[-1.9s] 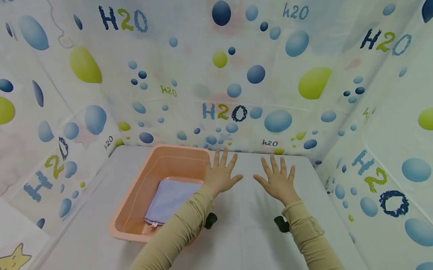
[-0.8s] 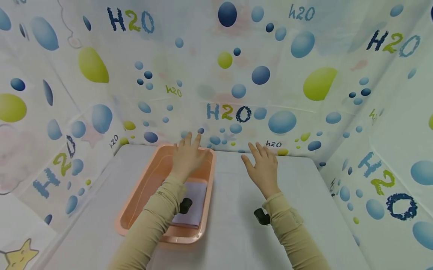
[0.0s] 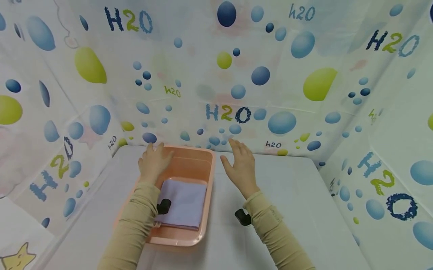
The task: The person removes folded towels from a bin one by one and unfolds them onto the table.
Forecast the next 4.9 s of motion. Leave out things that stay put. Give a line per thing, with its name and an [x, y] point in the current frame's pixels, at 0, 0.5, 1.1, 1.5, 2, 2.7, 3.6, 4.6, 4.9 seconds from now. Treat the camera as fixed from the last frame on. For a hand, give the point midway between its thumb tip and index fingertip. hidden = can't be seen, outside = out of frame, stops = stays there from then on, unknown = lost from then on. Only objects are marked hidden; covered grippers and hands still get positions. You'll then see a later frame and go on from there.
light blue towel: [181, 203] [181, 203] [181, 203] [181, 203] [181, 203] [181, 203] [181, 203] [174, 209] [176, 210]
left hand: [162, 148] [156, 151] [153, 154] [153, 155] [156, 157] stops
right hand: [220, 147] [214, 147] [203, 150] [189, 146] [177, 148] [166, 162] [161, 181] [163, 191] [164, 192]

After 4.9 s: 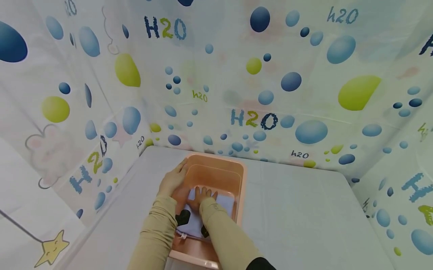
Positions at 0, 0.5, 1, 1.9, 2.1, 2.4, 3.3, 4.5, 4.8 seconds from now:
light blue towel: [204, 215] [205, 215] [206, 211] [213, 187] [213, 187] [214, 185] [219, 183] [230, 184] [231, 184]
left hand: [181, 161] [182, 162] [182, 162] [182, 160] [182, 160] [181, 158] [199, 161] [209, 162] [205, 177]
right hand: [186, 194] [185, 190] [185, 189] [193, 170] [193, 167] [194, 161] [205, 158] [220, 163] [223, 160]

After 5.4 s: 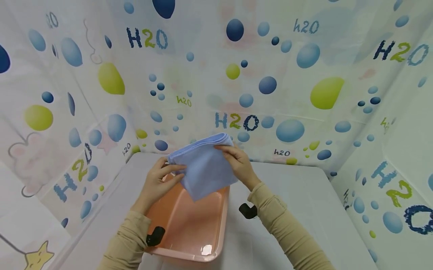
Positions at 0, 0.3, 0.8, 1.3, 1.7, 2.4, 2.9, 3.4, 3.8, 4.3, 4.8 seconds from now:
light blue towel: [205, 166] [206, 162] [207, 163] [214, 163] [224, 163] [247, 173] [262, 172] [272, 173] [280, 179] [278, 186] [274, 197]
left hand: [178, 174] [184, 173] [185, 168] [191, 170] [203, 163] [226, 166] [241, 166] [254, 166] [259, 171] [258, 179] [254, 190]
right hand: [214, 150] [216, 147] [216, 151] [223, 158] [233, 157] [255, 168] [269, 167] [281, 168] [288, 174] [285, 181] [281, 191]

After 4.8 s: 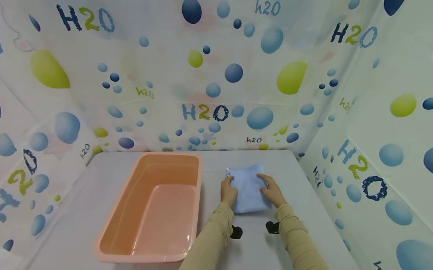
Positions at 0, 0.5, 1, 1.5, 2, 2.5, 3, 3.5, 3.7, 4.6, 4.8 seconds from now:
light blue towel: [248, 189] [243, 195] stops
left hand: [228, 184] [221, 190] [220, 190] [222, 190] [219, 192] [215, 199] [216, 200] [219, 203] stops
right hand: [255, 181] [250, 188] [249, 189] [250, 190] [250, 191] [226, 189] [219, 186] [216, 189] [216, 190] [218, 194] [228, 194]

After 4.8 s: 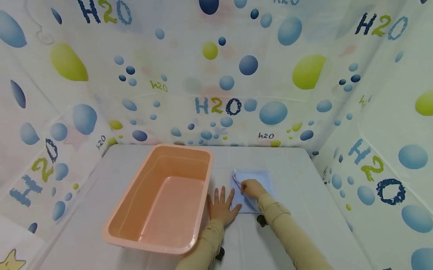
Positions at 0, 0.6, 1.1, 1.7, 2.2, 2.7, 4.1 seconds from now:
light blue towel: [254, 191] [257, 190] [268, 191] [273, 191] [274, 192] [270, 188] [248, 186]
right hand: [240, 191] [272, 183] [296, 186] [280, 193] [263, 200] [261, 193] [240, 183]

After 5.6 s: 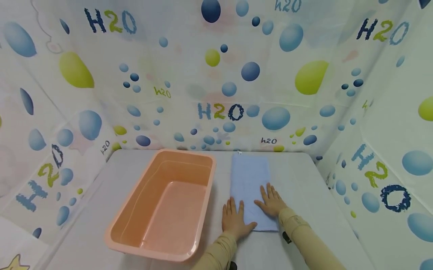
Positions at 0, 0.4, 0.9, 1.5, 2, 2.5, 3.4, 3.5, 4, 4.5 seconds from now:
left hand: [244, 212] [236, 210] [230, 212] [230, 215] [231, 217] stops
right hand: [253, 193] [241, 195] [221, 190] [224, 185] [225, 188] [229, 183] [238, 184] [239, 184] [248, 187] [258, 188]

